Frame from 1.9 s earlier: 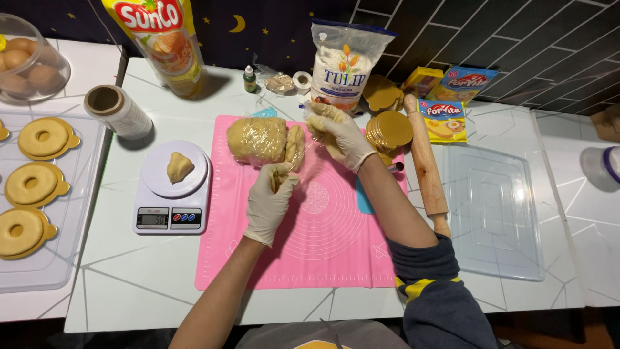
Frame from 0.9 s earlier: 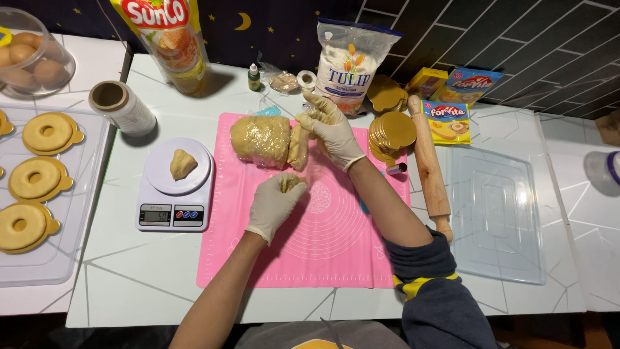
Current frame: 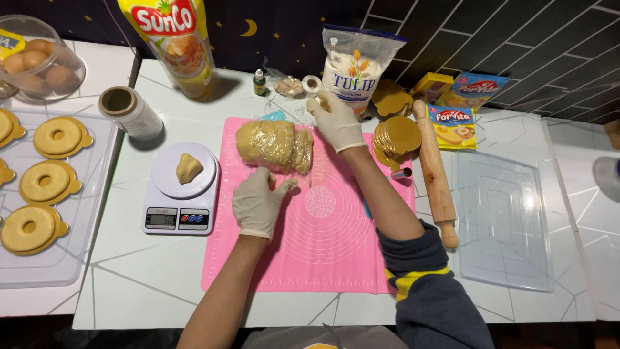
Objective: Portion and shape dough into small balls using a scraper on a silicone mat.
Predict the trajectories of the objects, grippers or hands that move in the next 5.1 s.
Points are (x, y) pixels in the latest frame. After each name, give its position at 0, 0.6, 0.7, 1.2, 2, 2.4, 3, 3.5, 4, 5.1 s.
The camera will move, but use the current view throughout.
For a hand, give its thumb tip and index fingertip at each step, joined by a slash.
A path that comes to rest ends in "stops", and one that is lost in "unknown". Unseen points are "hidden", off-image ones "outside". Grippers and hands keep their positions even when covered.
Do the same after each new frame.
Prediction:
left hand: (295, 182)/(272, 184) (295, 161)/(285, 133) (295, 162)/(280, 141) (284, 167)/(272, 166) (299, 171)/(305, 143) (296, 172)/(296, 154) (279, 166)/(272, 160) (275, 173)/(268, 175) (282, 177)/(276, 186) (276, 171)/(274, 183)
right hand: (304, 103)/(313, 99) (311, 142)/(317, 144) (316, 137)/(321, 134) (299, 140)/(299, 121) (299, 184)/(303, 123) (300, 166)/(309, 128) (300, 125)/(302, 131) (290, 137)/(298, 148) (291, 104)/(293, 100) (269, 74)/(272, 67)

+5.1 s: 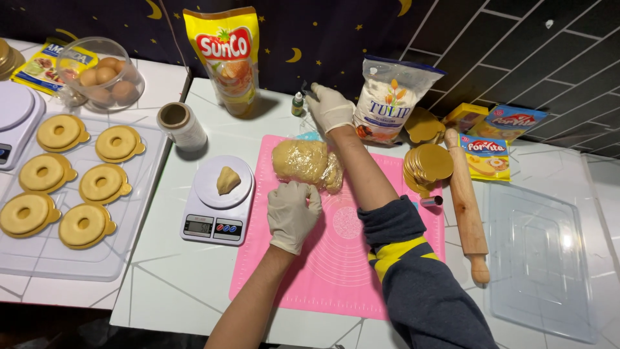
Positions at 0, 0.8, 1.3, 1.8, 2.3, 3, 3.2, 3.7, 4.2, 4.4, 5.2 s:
clear plastic wrap sheet: (310, 159) (309, 159) (317, 155) (315, 154) (313, 157) (313, 158) (312, 158) (312, 159) (316, 158) (316, 159) (335, 162)
left hand: (309, 190)/(307, 201) (310, 190)/(306, 202) (309, 183)/(300, 177) (313, 181)/(297, 156) (310, 181)/(291, 151) (313, 185)/(302, 152) (314, 186)/(307, 152) (315, 185)/(304, 153) (331, 186)/(323, 190) (326, 184)/(321, 184) (349, 191)/(327, 155)
right hand: (307, 97)/(310, 90) (311, 122)/(306, 116) (349, 95)/(346, 87) (342, 86)/(338, 78) (332, 110)/(332, 97) (329, 152)/(332, 155) (324, 155)/(330, 153) (326, 151)/(315, 143) (345, 144)/(346, 144) (332, 140)/(339, 140) (372, 141)/(370, 140)

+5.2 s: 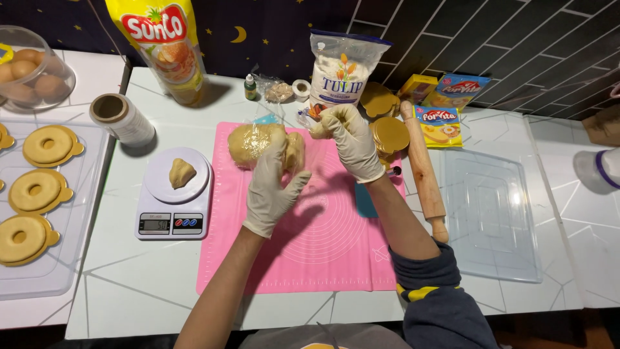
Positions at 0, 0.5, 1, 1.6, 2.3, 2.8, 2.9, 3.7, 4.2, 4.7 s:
clear plastic wrap sheet: (289, 141) (288, 146) (288, 154) (287, 151) (281, 150) (283, 149) (283, 149) (275, 148) stops
left hand: (307, 169)/(281, 135) (294, 148)/(301, 157) (255, 138)/(271, 135) (259, 141)/(278, 145) (297, 157)/(302, 162) (296, 156)/(300, 163) (295, 156)/(298, 162) (264, 153)/(275, 152) (259, 153)/(266, 158) (269, 157)/(269, 161)
right hand: (323, 115)/(322, 115) (321, 123)/(323, 126) (330, 128)/(333, 132) (335, 134)/(328, 133) (307, 144)/(301, 143) (328, 131)/(323, 135) (326, 133)/(320, 137) (304, 168)/(298, 173) (287, 180)/(288, 188) (282, 191)/(284, 185)

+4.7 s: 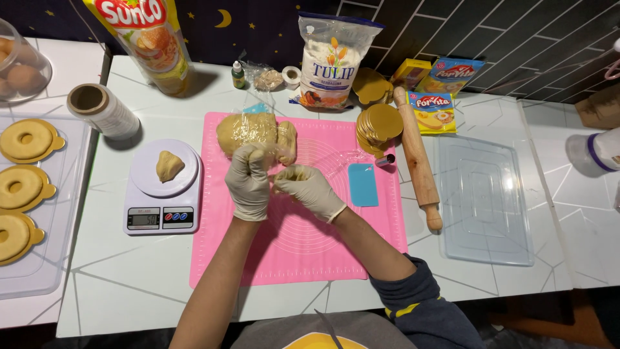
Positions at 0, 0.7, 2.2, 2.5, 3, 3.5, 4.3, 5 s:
left hand: (258, 149)/(259, 152) (253, 142)/(261, 152) (279, 158)/(267, 152) (274, 161)/(254, 151) (275, 166)/(267, 129) (277, 167)/(249, 119) (278, 169)/(241, 122) (278, 172)/(223, 122)
right hand: (274, 183)/(276, 177) (293, 148)/(289, 155) (298, 84)/(304, 86) (275, 86)/(279, 85) (283, 73)/(283, 73) (271, 108)/(258, 104) (251, 92)/(238, 101) (314, 142)/(314, 138)

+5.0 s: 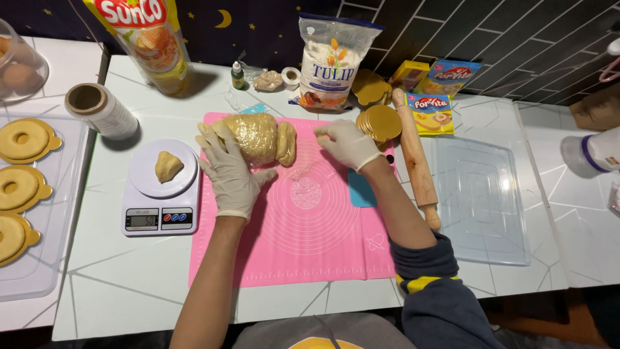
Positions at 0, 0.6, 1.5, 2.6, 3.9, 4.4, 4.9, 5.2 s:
small dough piece: (168, 167) (168, 167) (168, 167) (168, 167) (179, 155) (311, 203) (314, 201) (318, 201)
left hand: (279, 171)/(223, 121) (298, 176)/(290, 177) (279, 165)/(270, 176) (270, 185)/(259, 184) (193, 158)/(193, 153) (301, 203)/(298, 183) (308, 212)/(308, 194) (310, 209)/(313, 182)
right hand: (314, 141)/(314, 137) (339, 152)/(343, 148) (283, 104)/(285, 88) (293, 162)/(297, 129) (364, 188)/(361, 171) (310, 231)/(326, 191) (313, 219)/(317, 187) (307, 215)/(310, 189)

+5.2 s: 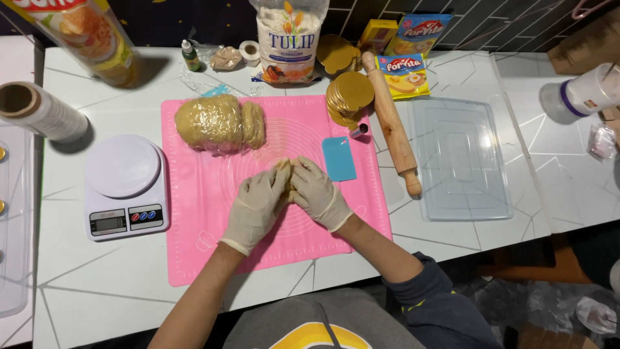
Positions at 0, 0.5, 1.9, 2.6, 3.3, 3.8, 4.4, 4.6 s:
blue plastic scraper: (339, 159) (338, 155) (322, 138) (321, 103) (314, 110) (314, 110) (316, 108) (315, 104)
left hand: (284, 192)/(282, 163) (290, 189)/(282, 160) (291, 188)/(282, 177) (302, 187)/(293, 161) (349, 178)/(337, 175) (326, 195)/(340, 190) (297, 192)/(290, 163) (296, 191)/(291, 167)
right hand: (281, 199)/(282, 171) (331, 167)/(335, 153) (327, 140)/(331, 134) (324, 109)/(346, 86) (382, 84)/(356, 64) (384, 87)/(367, 62) (307, 122)/(329, 97) (306, 122)/(331, 74)

